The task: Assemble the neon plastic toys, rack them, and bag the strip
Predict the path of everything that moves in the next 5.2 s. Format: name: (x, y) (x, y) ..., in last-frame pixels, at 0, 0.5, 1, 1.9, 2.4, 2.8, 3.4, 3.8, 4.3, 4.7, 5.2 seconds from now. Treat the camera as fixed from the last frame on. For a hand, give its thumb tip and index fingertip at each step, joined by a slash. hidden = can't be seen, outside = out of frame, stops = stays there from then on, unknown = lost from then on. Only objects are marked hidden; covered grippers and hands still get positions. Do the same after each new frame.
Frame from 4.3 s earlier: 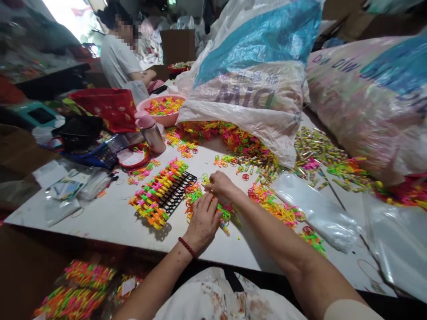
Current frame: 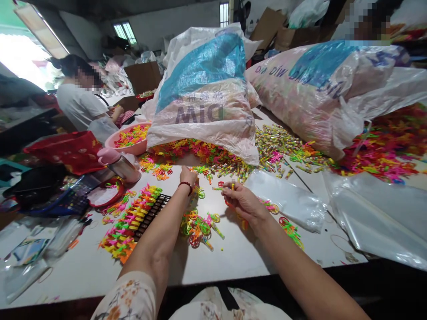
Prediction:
green toy bicycle with orange wheels: hidden (204, 197) (217, 213) (219, 211) (217, 209) hidden hidden hidden hidden hidden hidden
toy bicycle with red wheels: hidden hidden hidden hidden hidden hidden (204, 185) (220, 208) (226, 215) (225, 216) hidden
small wrapped stick: (221, 188) (231, 196) (225, 211) (226, 211) (221, 212) hidden hidden hidden hidden hidden hidden
small wrapped stick: hidden hidden hidden (239, 225) (230, 227) (232, 226) (225, 205) (231, 208) (232, 215) (227, 213) hidden
left hand: (202, 172)/(194, 168) (207, 185)/(205, 193) (218, 197)/(216, 206) (218, 200)/(217, 208) (214, 196)/(212, 205) (207, 173)/(209, 169) (201, 183)/(200, 183) (218, 199)/(215, 202) (229, 202)/(224, 208) (226, 203)/(221, 211) (198, 194)/(193, 199)
right hand: (224, 190)/(227, 187) (225, 198)/(223, 190) (224, 213)/(221, 215) (226, 215)/(221, 213) (224, 216)/(217, 211) (222, 226)/(223, 226) (228, 209)/(225, 215) (232, 211)/(234, 206) (232, 211)/(232, 210) (231, 217)/(229, 216) (233, 211)/(229, 196)

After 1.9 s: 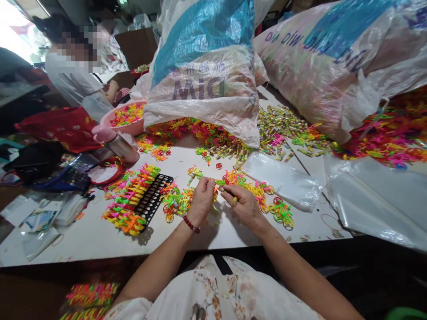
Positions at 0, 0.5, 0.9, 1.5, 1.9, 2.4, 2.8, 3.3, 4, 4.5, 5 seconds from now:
toy bicycle with red wheels: hidden hidden hidden (201, 165) (216, 186) (221, 192) (220, 194) hidden hidden hidden hidden
small wrapped stick: (234, 202) (225, 204) (227, 203) (221, 184) (227, 186) (227, 193) (223, 190) hidden hidden hidden hidden
left hand: (215, 179)/(213, 186) (212, 176)/(209, 184) (205, 154)/(207, 150) (199, 163)/(197, 162) (215, 177)/(212, 181) (225, 181)/(220, 187) (222, 181)/(218, 190) (195, 173)/(190, 178) (217, 176)/(215, 176) (212, 178)/(209, 180) (208, 176)/(207, 181)
right hand: (221, 193)/(216, 191) (220, 193)/(214, 189) (217, 202)/(218, 203) (224, 187)/(221, 193) (228, 189)/(231, 185) (227, 189)/(228, 189) (227, 195)/(224, 193) (229, 189)/(226, 175) (229, 179)/(220, 169) (233, 162)/(231, 161) (233, 161)/(232, 161)

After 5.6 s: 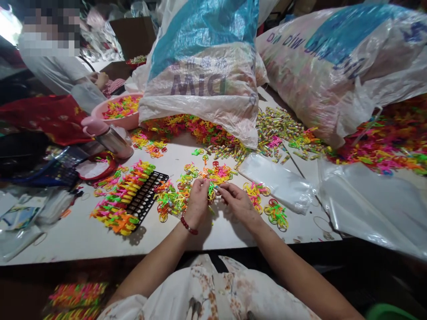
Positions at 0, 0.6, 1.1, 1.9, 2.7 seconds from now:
orange-yellow plastic toy bicycle: hidden hidden hidden (217, 177) (210, 181)
small wrapped stick: (218, 188) (217, 190) (212, 198) hidden hidden
right hand: (218, 188)/(217, 190) (220, 191)/(217, 194) (212, 200)/(208, 201) (223, 185)/(216, 185) (231, 164)/(230, 165)

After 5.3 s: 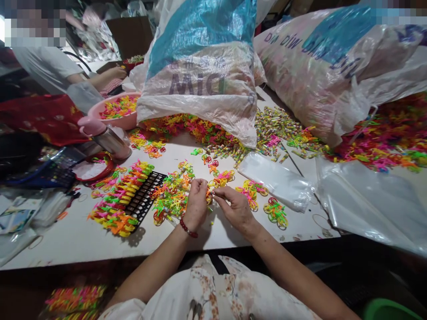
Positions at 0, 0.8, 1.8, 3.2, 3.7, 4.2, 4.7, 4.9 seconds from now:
pink and yellow toy bicycle: hidden hidden (205, 184) (210, 193) (209, 197) (187, 179) hidden hidden
yellow plastic toy bicycle: hidden hidden (220, 183) (220, 183) (220, 183) (218, 178) (205, 183) (202, 183)
small wrapped stick: hidden hidden hidden (217, 191) (212, 197) (198, 184) hidden hidden
left hand: (207, 181)/(206, 186) (206, 180)/(205, 181) (206, 178)/(198, 176) (208, 181)/(208, 180) (206, 183)/(207, 182) (192, 176)/(189, 175) (207, 179)/(198, 178) (203, 178)/(201, 179)
right hand: (216, 197)/(211, 196) (233, 173)/(230, 175) (232, 172)/(229, 172) (217, 195)/(214, 192) (212, 200)/(208, 199) (222, 184)/(222, 183) (221, 168)/(219, 172) (231, 163)/(228, 161)

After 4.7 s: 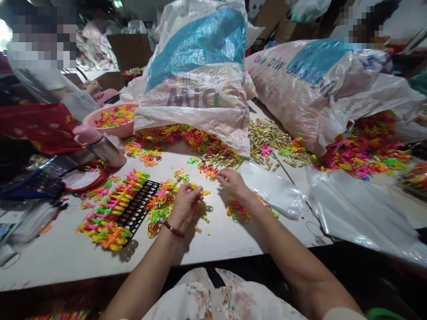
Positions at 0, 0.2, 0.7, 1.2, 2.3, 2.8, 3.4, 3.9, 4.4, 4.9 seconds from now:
yellow plastic toy bicycle: (201, 192) (199, 192) (201, 192) (210, 197) (212, 200) (210, 203) hidden hidden hidden hidden
pink toy bicycle with red wheel: hidden hidden hidden hidden hidden hidden hidden (234, 181) (219, 192) (215, 197)
tangled bunch of toy bicycles: hidden hidden hidden hidden (250, 201) (250, 201) (242, 205) (246, 181) (228, 201) (227, 188)
small wrapped stick: hidden hidden (226, 182) (217, 197) (217, 199) (214, 206) hidden hidden hidden hidden
left hand: (204, 188)/(194, 187) (200, 187)/(197, 188) (200, 190)/(197, 189) (209, 195)/(205, 193) (206, 192)/(207, 202) (205, 193)/(204, 204) (174, 186)/(171, 191) (222, 191)/(221, 187) (222, 192)/(224, 189) (219, 195)/(218, 192)
right hand: (217, 177)/(215, 180) (226, 171)/(223, 170) (222, 182)/(223, 178) (216, 198)/(218, 197) (217, 203)/(215, 197) (214, 211)/(210, 207) (255, 195)/(251, 194) (237, 179)/(237, 184) (221, 191)/(219, 185) (222, 191)/(225, 188)

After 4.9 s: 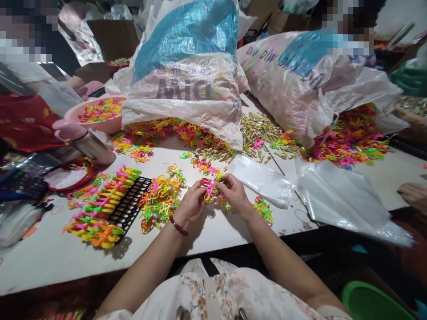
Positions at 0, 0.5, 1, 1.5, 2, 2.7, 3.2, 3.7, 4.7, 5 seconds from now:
pink toy bicycle with red wheel: (209, 189) (211, 194) (210, 192) (205, 191) (198, 188) (197, 193) (180, 213) (102, 259) (146, 249) (146, 251)
tangled bunch of toy bicycles: (220, 180) (221, 184) (218, 197) (228, 192) (242, 195) stops
small wrapped stick: hidden hidden hidden hidden hidden (209, 195) (189, 217) hidden (151, 250) (146, 260)
left hand: (212, 187)/(211, 185) (215, 189)/(210, 186) (217, 194)/(209, 188) (209, 191)/(201, 188) (199, 186)/(195, 185) (202, 194)/(201, 191) (175, 212)/(177, 213) (81, 254)/(102, 250) (139, 241)/(144, 244) (140, 240)/(144, 245)
right hand: (216, 184)/(218, 181) (221, 191)/(222, 180) (221, 196)/(214, 189) (234, 192)/(228, 180) unknown

